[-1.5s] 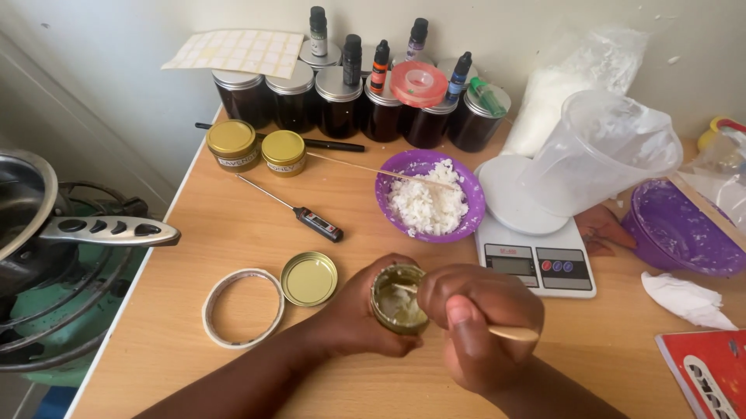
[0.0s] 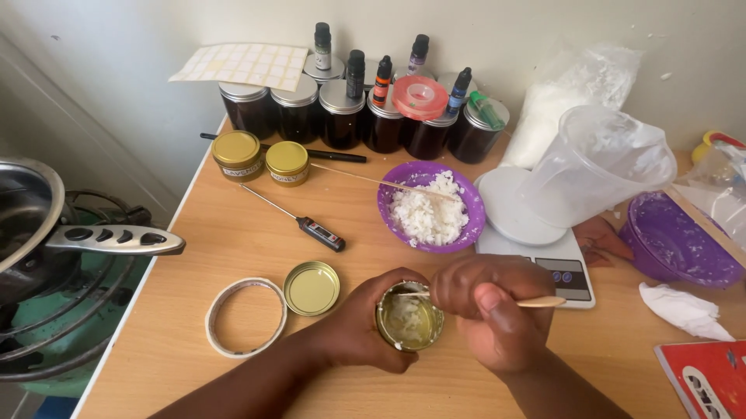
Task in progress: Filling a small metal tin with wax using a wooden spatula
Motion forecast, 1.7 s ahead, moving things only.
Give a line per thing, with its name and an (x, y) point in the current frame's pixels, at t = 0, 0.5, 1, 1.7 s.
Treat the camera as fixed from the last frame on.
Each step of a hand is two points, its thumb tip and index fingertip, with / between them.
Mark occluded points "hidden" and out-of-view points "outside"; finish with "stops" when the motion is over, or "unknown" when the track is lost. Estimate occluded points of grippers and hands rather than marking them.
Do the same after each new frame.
small open gold metal tin: (409, 317) (403, 297) (414, 312) (418, 320)
flat wooden spatula: (480, 299) (520, 277) (507, 290) (500, 269)
left hand: (412, 360)/(430, 295) (426, 338)/(420, 281) (437, 352)/(427, 297) (438, 364)/(434, 309)
right hand: (481, 290)/(491, 317) (577, 241)/(533, 285) (539, 267)/(534, 255) (531, 217)/(521, 214)

